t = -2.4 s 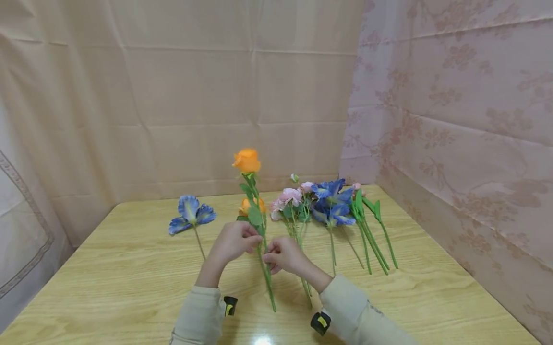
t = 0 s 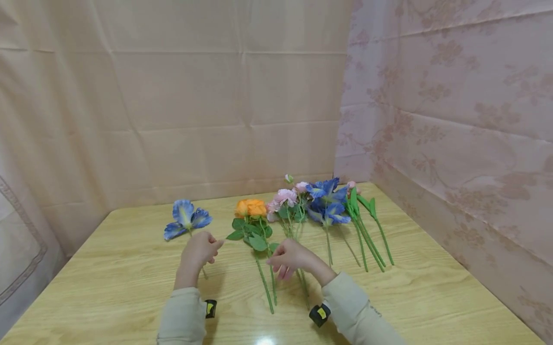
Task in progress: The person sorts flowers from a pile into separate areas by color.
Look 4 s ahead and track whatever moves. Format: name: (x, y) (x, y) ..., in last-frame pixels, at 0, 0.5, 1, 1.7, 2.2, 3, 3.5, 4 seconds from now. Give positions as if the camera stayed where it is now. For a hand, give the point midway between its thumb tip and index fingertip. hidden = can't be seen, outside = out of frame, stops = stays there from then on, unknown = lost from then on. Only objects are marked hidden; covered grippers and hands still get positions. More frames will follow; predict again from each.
blue iris flower: (188, 226) (188, 226) (189, 226) (189, 223) (198, 204) (238, 180) (259, 179) hidden
left hand: (221, 247) (205, 253) (205, 264) (205, 261) (215, 246) (252, 244) (266, 246) unknown
right hand: (270, 264) (270, 264) (269, 266) (270, 266) (270, 266) (260, 260) (261, 256) unknown

